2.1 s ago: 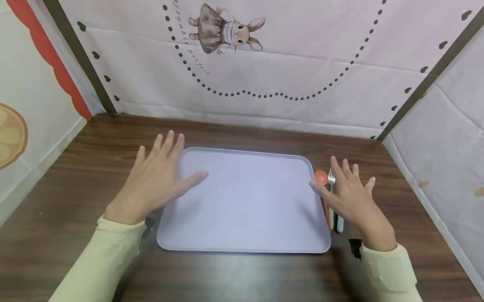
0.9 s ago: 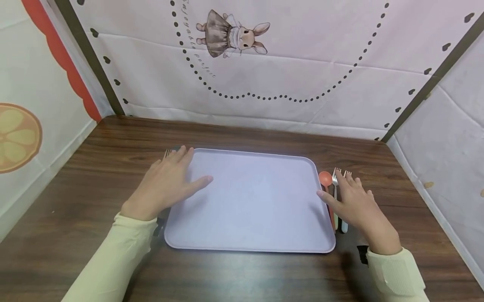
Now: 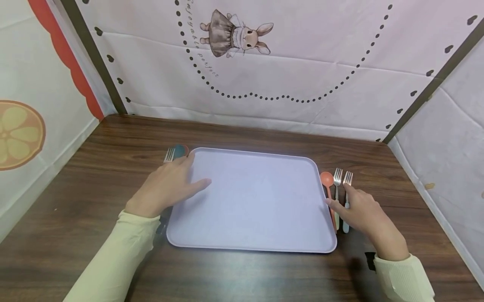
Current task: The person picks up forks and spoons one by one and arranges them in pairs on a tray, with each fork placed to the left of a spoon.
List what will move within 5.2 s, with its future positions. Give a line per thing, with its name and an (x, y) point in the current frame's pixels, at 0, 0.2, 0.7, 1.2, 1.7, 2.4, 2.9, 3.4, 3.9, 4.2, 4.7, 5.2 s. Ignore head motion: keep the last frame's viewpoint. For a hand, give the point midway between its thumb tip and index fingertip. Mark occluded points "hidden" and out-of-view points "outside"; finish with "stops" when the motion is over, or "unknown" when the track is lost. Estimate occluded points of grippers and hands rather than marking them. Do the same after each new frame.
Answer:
fork with light blue handle: (347, 201) (347, 201) (347, 201) (347, 201) (346, 201) (344, 200) (342, 199) (338, 197) (334, 196) (332, 196) (328, 196) (323, 197)
left hand: (192, 165) (192, 166) (191, 167) (186, 169) (177, 180) (173, 181) stops
right hand: (324, 192) (325, 194) (326, 202) (332, 210) (335, 215) (335, 215) (333, 211) (329, 205) (325, 203) (324, 204) (320, 203) (316, 204)

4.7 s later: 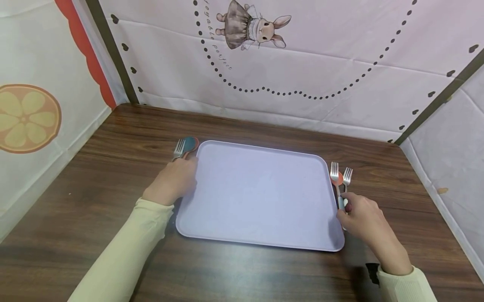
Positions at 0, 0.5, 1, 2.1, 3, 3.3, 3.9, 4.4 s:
fork with light blue handle: (340, 195) (335, 195) (328, 198) (314, 198) (306, 196) stops
right hand: (330, 201) (326, 202) (320, 203) (303, 205) (294, 205) (294, 205) (299, 205) (303, 206)

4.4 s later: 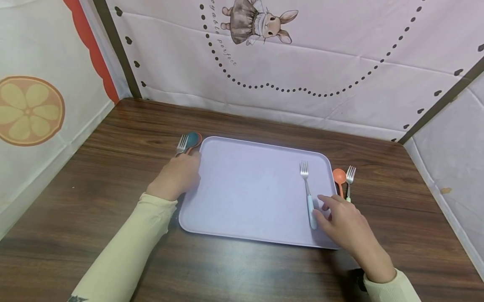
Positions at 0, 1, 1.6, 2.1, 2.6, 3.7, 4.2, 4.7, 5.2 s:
right hand: (306, 204) (319, 204) (326, 205) (331, 206) (332, 208) (336, 216) (336, 213) stops

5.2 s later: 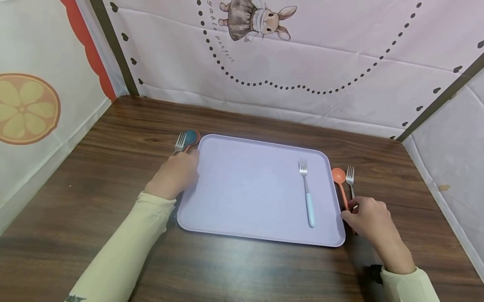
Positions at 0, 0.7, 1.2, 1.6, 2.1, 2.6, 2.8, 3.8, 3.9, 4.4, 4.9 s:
orange plastic spoon: (344, 197) (345, 196) (342, 195) (340, 194) (335, 195) (331, 195) (328, 194) (322, 193) stops
right hand: (336, 209) (337, 207) (334, 206) (333, 205) (328, 205) (324, 205) (322, 204) (314, 204) stops

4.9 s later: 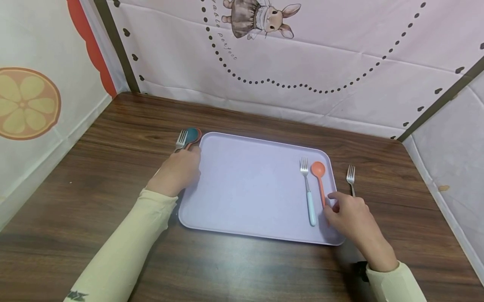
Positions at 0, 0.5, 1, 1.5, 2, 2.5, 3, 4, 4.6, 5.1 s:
fork with light green handle: (353, 195) (353, 195) (353, 195) (353, 195) (353, 195) (353, 195) (354, 198) (351, 198) (346, 196) (343, 194)
right hand: (317, 201) (324, 200) (327, 201) (330, 203) (334, 203) (339, 204) (343, 208) (343, 207) (339, 206) (336, 204)

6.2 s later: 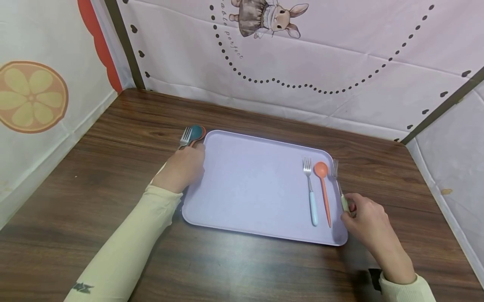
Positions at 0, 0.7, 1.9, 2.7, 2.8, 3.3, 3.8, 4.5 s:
fork with light green handle: (342, 194) (336, 193) (324, 190) (316, 188) (315, 188) (310, 187) (304, 187) (295, 186)
right hand: (336, 205) (330, 203) (316, 199) (310, 198) (309, 198) (304, 196) (298, 196) (290, 196)

